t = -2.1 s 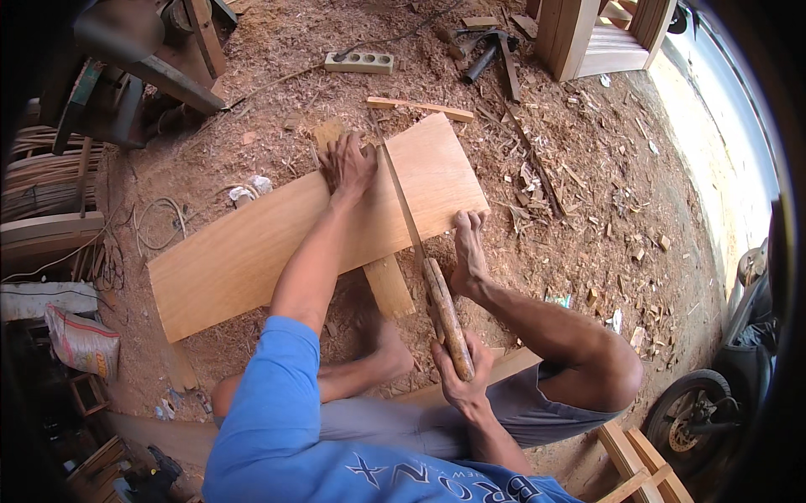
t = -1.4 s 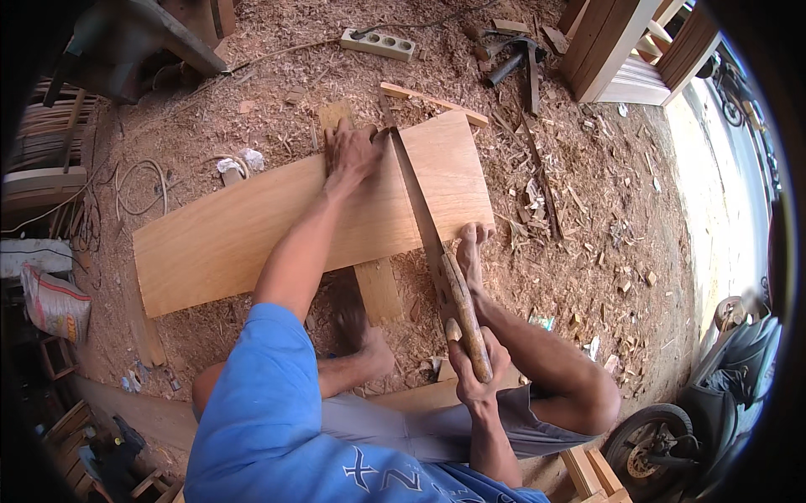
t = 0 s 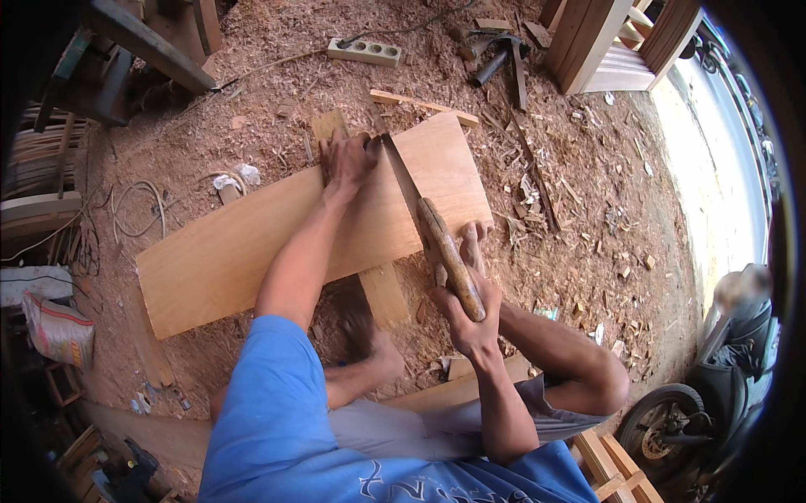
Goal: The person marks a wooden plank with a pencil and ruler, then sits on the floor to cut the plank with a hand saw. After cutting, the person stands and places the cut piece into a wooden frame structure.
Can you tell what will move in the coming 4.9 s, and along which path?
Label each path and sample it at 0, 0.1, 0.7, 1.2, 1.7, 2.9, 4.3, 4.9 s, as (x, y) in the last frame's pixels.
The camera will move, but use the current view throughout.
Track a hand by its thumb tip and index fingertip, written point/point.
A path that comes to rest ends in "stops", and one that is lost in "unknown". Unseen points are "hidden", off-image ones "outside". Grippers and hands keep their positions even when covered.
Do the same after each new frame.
hand saw with wooden handle: (428, 223) (438, 246) (445, 270) (442, 264) (447, 270) (452, 294) (425, 235) (427, 232)
right hand: (445, 293)/(449, 299) (460, 330)/(466, 335) (474, 363)/(481, 367) (472, 355)/(477, 360) (480, 368)/(482, 369) (482, 403)/(479, 399) (443, 331)/(446, 329) (442, 308)/(444, 310)

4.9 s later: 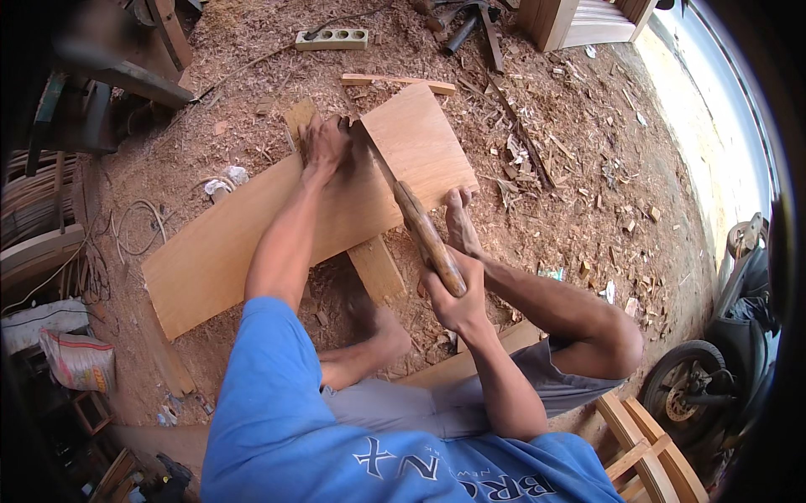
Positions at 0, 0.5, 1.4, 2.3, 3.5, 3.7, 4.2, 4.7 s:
hand saw with wooden handle: (405, 201) (435, 270) (394, 178) (450, 310) (435, 279) (459, 322) (455, 319) (421, 254)
right hand: (430, 276)/(434, 278) (469, 363)/(470, 363) (419, 253)/(425, 256) (474, 394)/(473, 388) (460, 365)/(461, 363) (484, 406)/(485, 404) (477, 407)/(474, 397) (442, 333)/(445, 332)

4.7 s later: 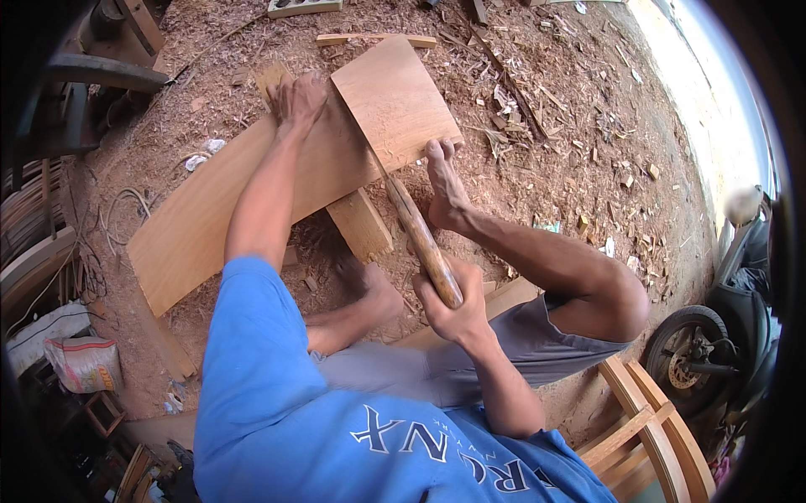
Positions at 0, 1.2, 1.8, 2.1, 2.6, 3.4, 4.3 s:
hand saw with wooden handle: (402, 205) (400, 201) (410, 209) (461, 316) (435, 271) (459, 304) (415, 138)
long wide wooden plank: (283, 176) (281, 178) (283, 177) (283, 176) (279, 176) (278, 181) (266, 173)
left hand: (319, 75)/(312, 82) (319, 72)/(312, 77) (319, 73)/(315, 79) (321, 74)/(314, 79) (319, 74)/(314, 79) (319, 74)/(313, 79) (279, 63)/(281, 72)
right hand: (430, 289)/(433, 288) (427, 275)/(430, 275) (429, 277)/(431, 276) (489, 403)/(489, 397) (462, 358)/(459, 348) (491, 395)/(490, 387) (411, 242)/(420, 226)

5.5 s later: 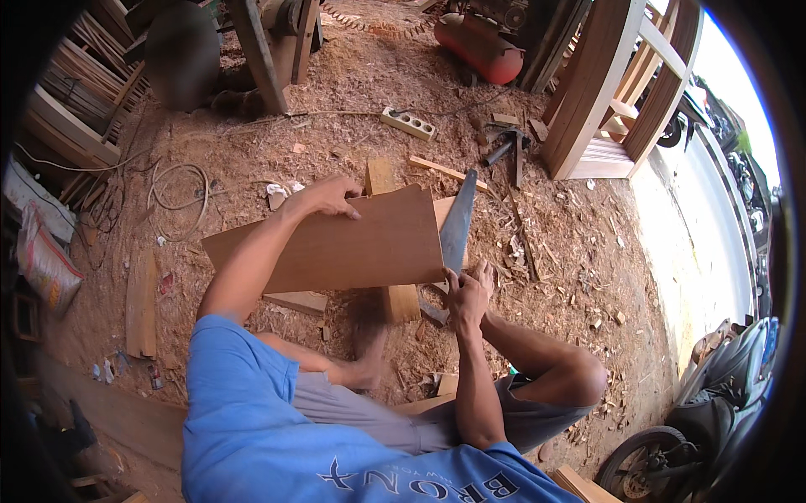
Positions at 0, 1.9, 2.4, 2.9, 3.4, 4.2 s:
long wide wooden plank: (338, 243) (375, 231) (363, 209) (355, 207) (366, 142) (390, 189)
left hand: (356, 217)/(356, 203) (314, 155)/(319, 158) (330, 174)/(338, 179) (329, 183)/(336, 187) (335, 117)/(334, 106) (352, 165)/(366, 163)
right hand: (449, 271)/(458, 283) (434, 259)/(428, 239) (425, 207)/(406, 207) (413, 214)/(396, 207) (407, 258)/(409, 229) (482, 277)/(467, 269)

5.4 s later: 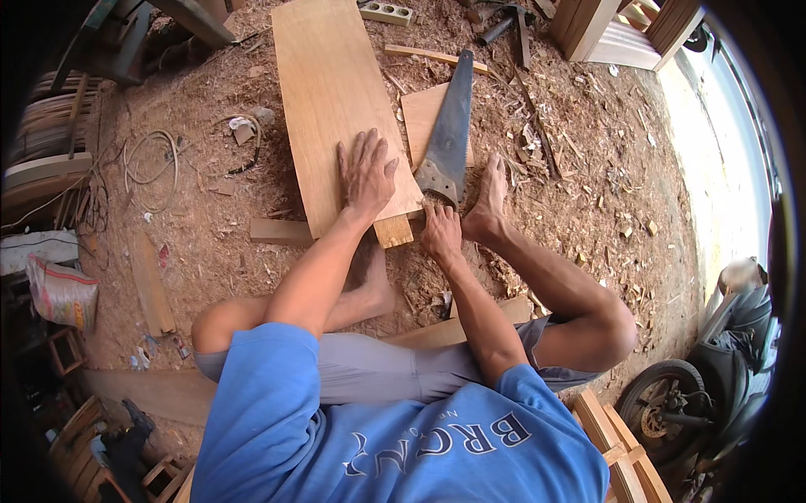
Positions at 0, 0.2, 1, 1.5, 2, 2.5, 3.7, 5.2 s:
hand saw with wooden handle: (448, 138) (454, 144) (447, 257) (461, 290) (462, 294) (461, 275) (459, 271) (450, 256)
long wide wooden plank: (340, 116) (339, 114) (337, 116) (337, 121) (338, 124) (335, 120) (334, 122) (335, 131)
right hand: (428, 227)/(431, 207) (433, 221)/(437, 200) (458, 306)/(460, 306) (470, 373)/(475, 377) (475, 377)/(481, 379) (463, 362)/(469, 362) (472, 362)/(476, 363) (454, 331)/(460, 333)

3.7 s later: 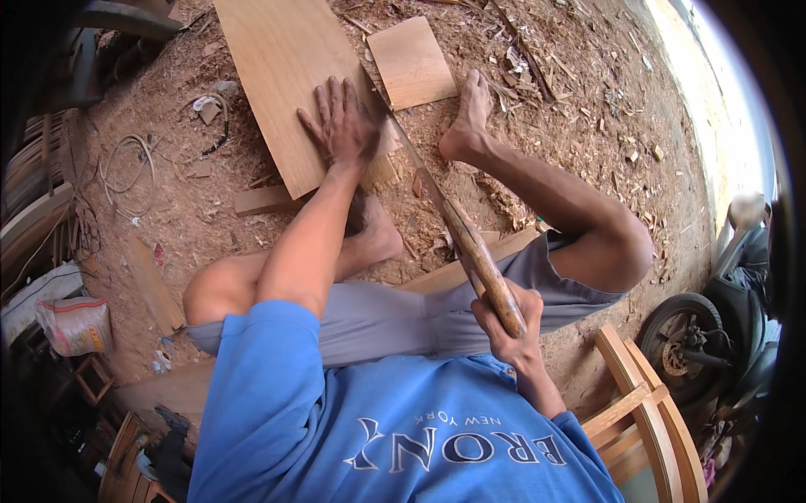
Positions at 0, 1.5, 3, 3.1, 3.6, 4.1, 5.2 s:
hand saw with wooden handle: (443, 207) (421, 181) (463, 268) (470, 277) (468, 279) (438, 209) (437, 206)
long wide wooden plank: (295, 75) (298, 85) (301, 96) (301, 97) (300, 99) (299, 98) (295, 84)
right hand: (481, 310)/(486, 310) (456, 276)/(464, 278) (491, 365)/(490, 354) (494, 374)/(491, 358) (490, 377)/(488, 358) (464, 305)/(468, 299) (458, 288)/(464, 288)

